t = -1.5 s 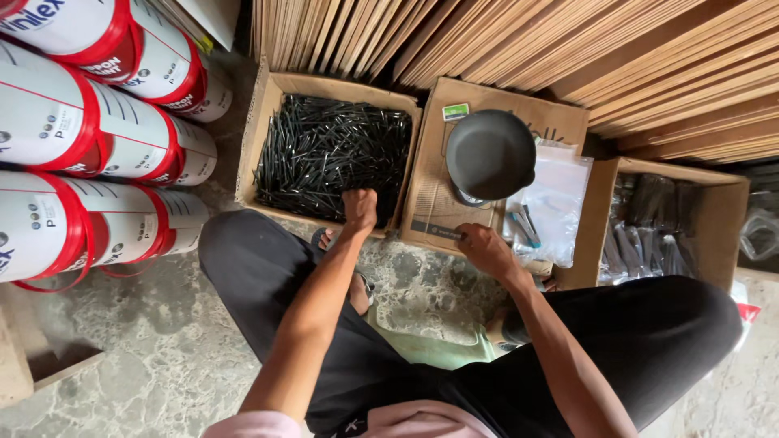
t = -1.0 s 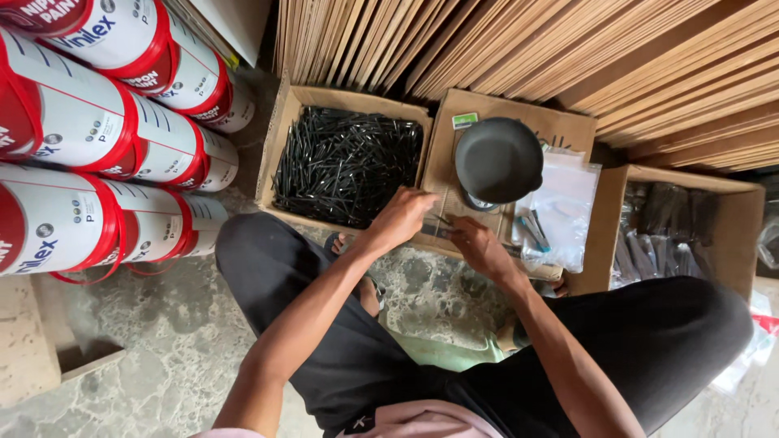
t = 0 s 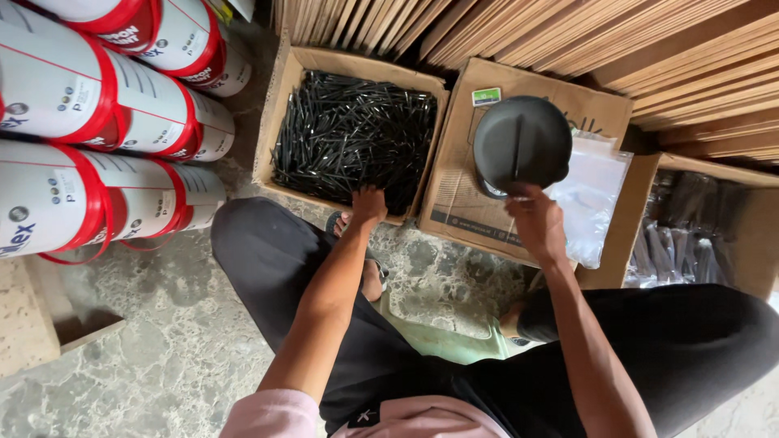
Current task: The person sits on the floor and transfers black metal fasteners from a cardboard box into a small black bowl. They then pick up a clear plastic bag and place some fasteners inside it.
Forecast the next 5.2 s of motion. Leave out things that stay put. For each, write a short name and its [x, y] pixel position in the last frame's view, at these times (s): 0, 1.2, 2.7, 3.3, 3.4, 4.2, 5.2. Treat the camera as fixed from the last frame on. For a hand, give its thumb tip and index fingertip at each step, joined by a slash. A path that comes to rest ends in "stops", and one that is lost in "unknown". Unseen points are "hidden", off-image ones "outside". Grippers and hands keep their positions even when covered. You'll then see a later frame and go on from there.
black metal nail: hidden hidden [429, 124] [492, 138] [493, 142] [521, 135] [521, 135]
black metal nail: hidden hidden hidden hidden hidden [498, 189] [525, 168]
left hand: [383, 204]/[380, 196] [514, 225]/[521, 226] [431, 152]/[428, 151] [501, 166]/[500, 165] [506, 172]/[505, 172] [487, 165]/[484, 161] [505, 198]/[507, 190]
right hand: [509, 201]/[509, 189] [516, 203]/[507, 206] [502, 220]/[499, 209] [487, 220]/[499, 184] [495, 219]/[493, 205] [512, 198]/[510, 210] [514, 184]/[509, 182]

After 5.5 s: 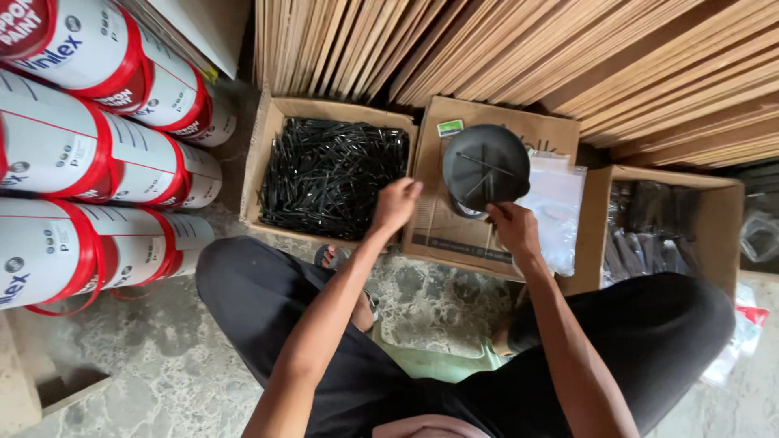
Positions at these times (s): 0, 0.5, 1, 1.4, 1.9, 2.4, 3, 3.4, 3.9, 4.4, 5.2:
black metal nail: hidden hidden hidden hidden hidden hidden [386, 194] [482, 195] [492, 188] hidden hidden
left hand: [420, 185]/[418, 186] [376, 222]/[370, 213] [393, 169]/[393, 169] [478, 239]/[488, 232] [363, 222]/[362, 211] [371, 210]/[371, 211] [396, 207]/[400, 208] [474, 222]/[476, 226] [380, 215]/[377, 213] [389, 203]/[390, 210] [474, 221]/[470, 228]
right hand: [489, 208]/[491, 209] [466, 224]/[465, 214] [465, 230]/[464, 220] [488, 212]/[480, 216] [492, 208]/[495, 202] [481, 215]/[484, 208] [474, 221]/[474, 211] [478, 211]/[477, 210] [482, 210]/[485, 205] [478, 218]/[478, 210] [493, 213]/[489, 214]

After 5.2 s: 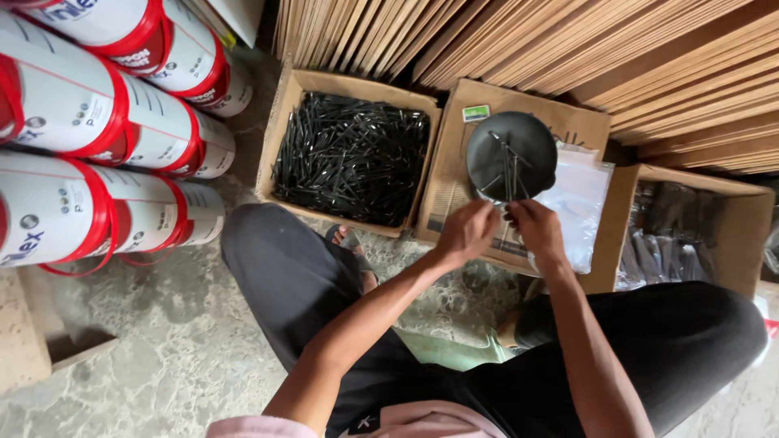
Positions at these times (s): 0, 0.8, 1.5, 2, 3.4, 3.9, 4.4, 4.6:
black metal nail: hidden hidden [447, 151] [511, 195] hidden hidden hidden hidden
black metal nail: hidden hidden hidden hidden hidden [489, 189] [522, 185] [519, 180]
left hand: [497, 213]/[492, 219] [395, 203]/[399, 189] [455, 161]/[457, 160] [437, 195]/[445, 173] [394, 187]/[388, 172] [468, 183]/[496, 178] [394, 198]/[398, 190] [386, 208]/[388, 203]
right hand: [516, 205]/[511, 206] [502, 210]/[502, 202] [518, 208]/[515, 199] [511, 217]/[508, 223] [497, 215]/[495, 204] [500, 217]/[504, 182] [515, 204]/[525, 198] [516, 204]/[533, 186]

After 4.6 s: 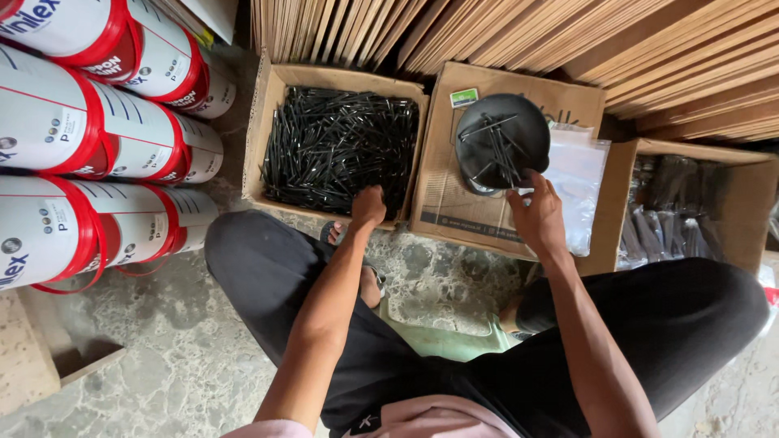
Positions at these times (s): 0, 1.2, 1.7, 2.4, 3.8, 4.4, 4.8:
black metal nail: hidden [443, 179] [502, 181] hidden hidden hidden hidden
black metal nail: hidden hidden hidden hidden [410, 144] [506, 165] hidden
left hand: [379, 202]/[382, 197] [441, 179]/[446, 178] [403, 194]/[402, 195] [367, 206]/[364, 202] [412, 158]/[414, 137] [382, 208]/[378, 193] [382, 209]/[382, 206]
right hand: [509, 193]/[525, 173] [488, 200]/[488, 192] [502, 200]/[502, 204] [502, 191]/[506, 181] [494, 201]/[494, 200] [499, 191]/[501, 180] [496, 193]/[498, 182]

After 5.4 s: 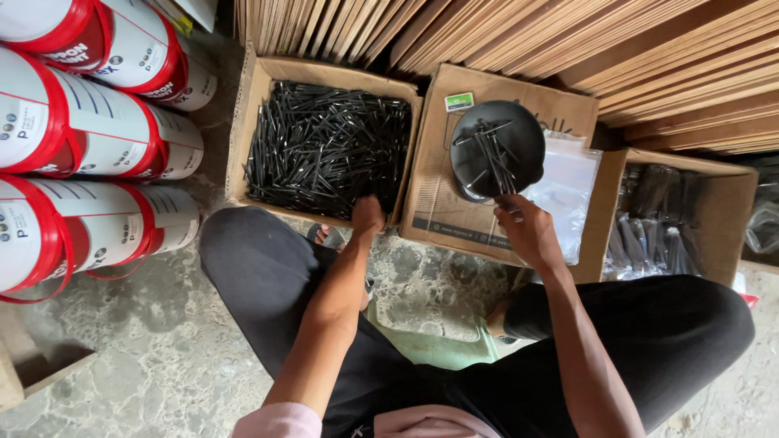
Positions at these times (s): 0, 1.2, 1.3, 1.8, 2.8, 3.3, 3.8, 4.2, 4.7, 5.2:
black metal nail: hidden hidden hidden hidden [488, 190] [504, 189] hidden hidden hidden hidden
left hand: [380, 213]/[375, 209] [391, 207]/[388, 207] [386, 212]/[383, 209] [387, 198]/[388, 195] [476, 208]/[491, 200] [428, 180]/[431, 164] [375, 213]/[376, 211] [388, 217]/[377, 215] [379, 208]/[370, 204] [442, 184]/[441, 189]
right hand: [497, 212]/[497, 202] [506, 197]/[504, 208] [508, 194]/[504, 204] [491, 215]/[490, 207] [502, 204]/[496, 194] [510, 209]/[505, 207] [498, 200]/[506, 186] [489, 208]/[488, 196] [487, 215]/[483, 204] [487, 215]/[487, 203]

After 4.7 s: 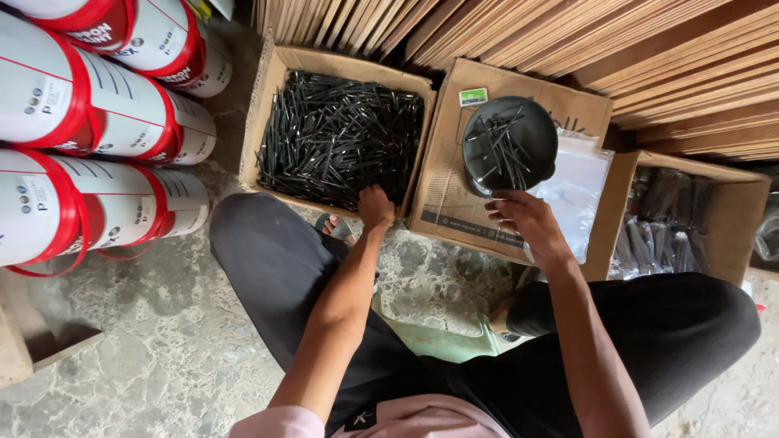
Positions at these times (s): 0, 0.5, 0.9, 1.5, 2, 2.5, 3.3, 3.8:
black metal nail: hidden [463, 161] [504, 186] [520, 177] hidden hidden hidden hidden
black metal nail: hidden hidden hidden hidden hidden [404, 138] [521, 170] hidden
left hand: [388, 199]/[379, 195] [453, 172]/[453, 177] [466, 190]/[481, 184] [439, 159]/[435, 144] [341, 187]/[343, 187] [430, 171]/[435, 152] [372, 187]/[373, 184] [371, 186]/[367, 172]
right hand: [497, 204]/[493, 194] [497, 205]/[497, 193] [526, 192]/[524, 195] [522, 197]/[519, 195] [512, 196]/[517, 185] [513, 200]/[512, 191] [514, 196]/[518, 190] [500, 206]/[498, 197]

